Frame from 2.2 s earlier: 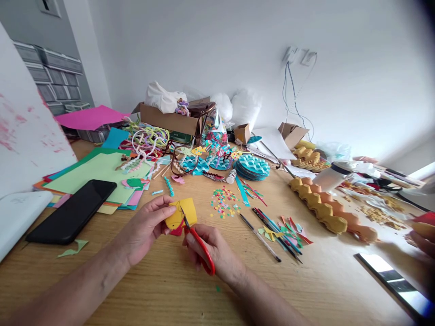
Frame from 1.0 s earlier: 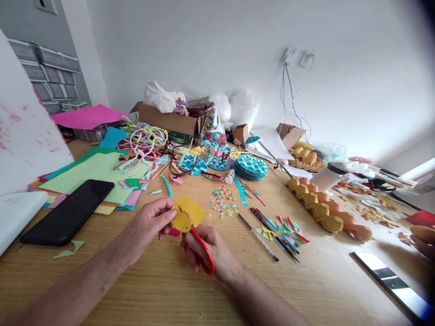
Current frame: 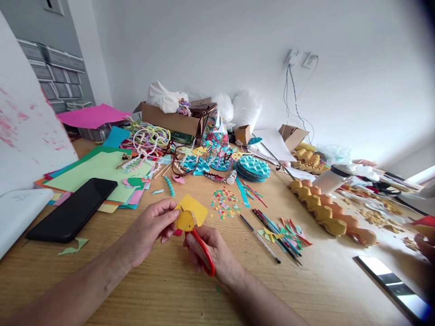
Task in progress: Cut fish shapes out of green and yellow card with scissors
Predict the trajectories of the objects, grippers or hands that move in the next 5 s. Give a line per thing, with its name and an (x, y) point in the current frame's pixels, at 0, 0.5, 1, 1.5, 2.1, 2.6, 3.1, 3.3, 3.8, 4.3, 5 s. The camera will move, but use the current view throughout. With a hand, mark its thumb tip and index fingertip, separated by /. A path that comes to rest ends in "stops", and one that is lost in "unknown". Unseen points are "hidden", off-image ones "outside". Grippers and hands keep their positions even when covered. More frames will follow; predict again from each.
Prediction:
red-handled scissors: (200, 246) (199, 246) (199, 247) (199, 247) (200, 249) (205, 266) (237, 259) (227, 224) (212, 211) (222, 205) (221, 210)
yellow card fish: (186, 220) (186, 221) (188, 222) (187, 223) (188, 225) (194, 236) (195, 248) (196, 253) (189, 238) (195, 202) (194, 206)
left hand: (184, 210)/(182, 218) (185, 211)/(182, 218) (184, 211)/(178, 222) (184, 211)/(180, 221) (186, 212)/(180, 223) (193, 223)/(187, 231) (201, 241)/(189, 243) (198, 245)/(197, 248) (194, 231)/(197, 231) (208, 206)/(199, 211) (203, 211)/(198, 219)
right hand: (184, 231)/(186, 250) (183, 233)/(187, 249) (183, 231)/(185, 248) (182, 234)/(186, 250) (181, 234)/(187, 250) (188, 245)/(190, 264) (220, 250)/(221, 259) (208, 237)/(218, 228) (200, 224)/(207, 216) (208, 205)/(215, 204) (206, 212)/(213, 209)

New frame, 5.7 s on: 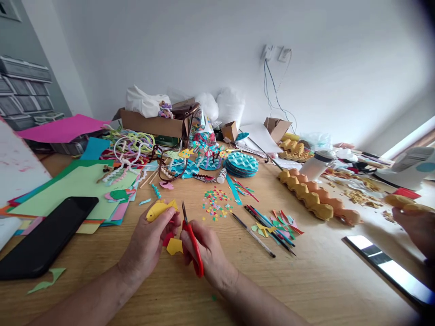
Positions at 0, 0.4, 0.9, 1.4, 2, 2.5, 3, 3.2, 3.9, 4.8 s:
red-handled scissors: (191, 241) (191, 239) (208, 218) (207, 218) (200, 229) (195, 241) (195, 242) (195, 242) (204, 226) (206, 219)
yellow card fish: (160, 209) (160, 209) (176, 221) (182, 225) (177, 231) (175, 228) (177, 229) (177, 229) (177, 232) (179, 222)
left hand: (178, 208)/(174, 210) (176, 208)/(174, 209) (190, 220)/(189, 228) (185, 214)/(191, 213) (190, 215)/(184, 220) (182, 210)/(182, 215) (184, 213)/(183, 221) (184, 213)/(182, 221) (187, 218)/(181, 226) (188, 221)/(184, 222)
right hand: (178, 229)/(184, 243) (179, 229)/(184, 239) (190, 223)/(200, 216) (194, 226)/(200, 217) (189, 223)/(193, 229) (179, 232)/(189, 248) (179, 233)/(189, 246) (179, 233)/(189, 247) (187, 225)/(195, 227) (190, 225)/(198, 218)

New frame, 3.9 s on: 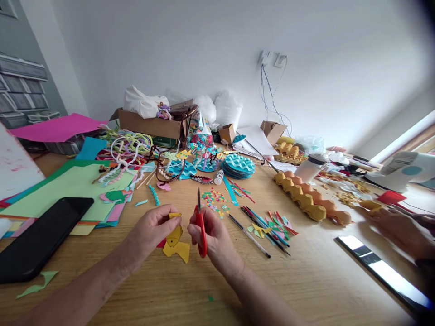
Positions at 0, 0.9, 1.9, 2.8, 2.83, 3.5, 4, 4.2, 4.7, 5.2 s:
red-handled scissors: (200, 226) (202, 220) (199, 226) (188, 244) stops
yellow card fish: (174, 233) (176, 223) (168, 211) (156, 200) stops
left hand: (184, 219)/(178, 226) (185, 222)/(180, 222) (182, 217)/(179, 221) (173, 207)/(172, 209) stops
right hand: (184, 225)/(192, 228) (187, 226)/(195, 218) (184, 223)/(191, 225) (174, 236)/(184, 250) stops

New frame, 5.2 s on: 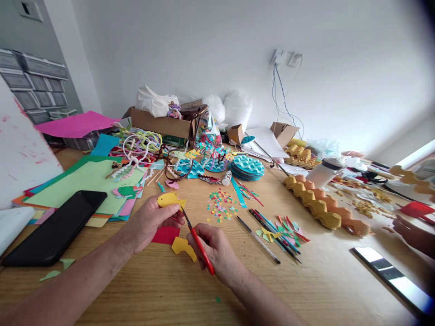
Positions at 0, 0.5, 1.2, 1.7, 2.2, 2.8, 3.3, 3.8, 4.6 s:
yellow card fish: (170, 199) (170, 199) (170, 200) (170, 200) (170, 209) (172, 215) (176, 219) (182, 222) (183, 222)
left hand: (184, 207)/(181, 210) (183, 206)/(182, 208) (184, 206)/(182, 210) (184, 208)/(182, 211) (179, 204)/(179, 205) (179, 212)/(178, 210) (184, 212)/(179, 211) (189, 214)/(183, 212) (190, 212)/(185, 213)

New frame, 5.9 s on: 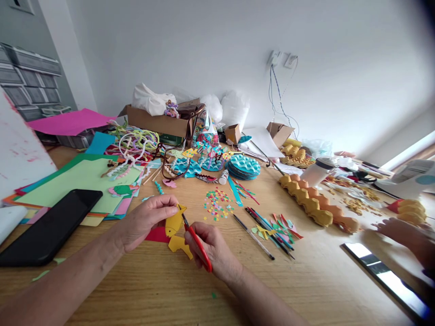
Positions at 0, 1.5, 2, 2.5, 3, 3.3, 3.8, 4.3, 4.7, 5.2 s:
red-handled scissors: (196, 242) (194, 245) (191, 247) (193, 256) (211, 272) (237, 289) (253, 287) (258, 280) stops
yellow card fish: (174, 223) (169, 226) (166, 229) (161, 232) (147, 238) (152, 240) (155, 236) (151, 244) stops
left hand: (183, 210)/(178, 212) (180, 213)/(175, 216) (178, 216)/(173, 219) (176, 218)/(170, 221) (162, 224)/(155, 228) (167, 228)/(162, 228) (167, 227)/(167, 220) (169, 232)/(169, 227) (169, 235)/(169, 231) (169, 231)/(169, 229)
right hand: (180, 233)/(188, 246) (179, 237)/(187, 250) (177, 238)/(187, 251) (174, 241)/(185, 256) (194, 260)/(208, 272) (227, 275)/(234, 278) (243, 278)/(244, 276) (208, 268)/(205, 265) (204, 260)/(200, 261) (273, 221)/(271, 226)

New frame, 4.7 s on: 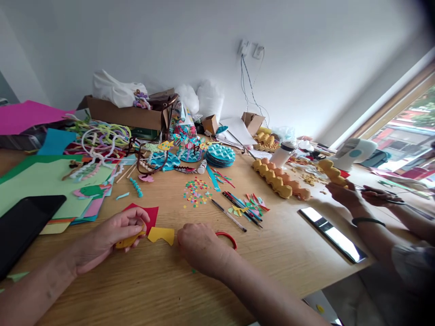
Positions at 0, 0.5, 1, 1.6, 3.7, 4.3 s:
yellow card fish: (129, 239) (130, 237) (128, 238) (128, 235) hidden (143, 233)
right hand: (185, 243)/(182, 245) (245, 200)/(244, 205) (247, 203)/(248, 201) (240, 201)/(236, 201) (265, 200)/(264, 198) (152, 227)/(153, 232)

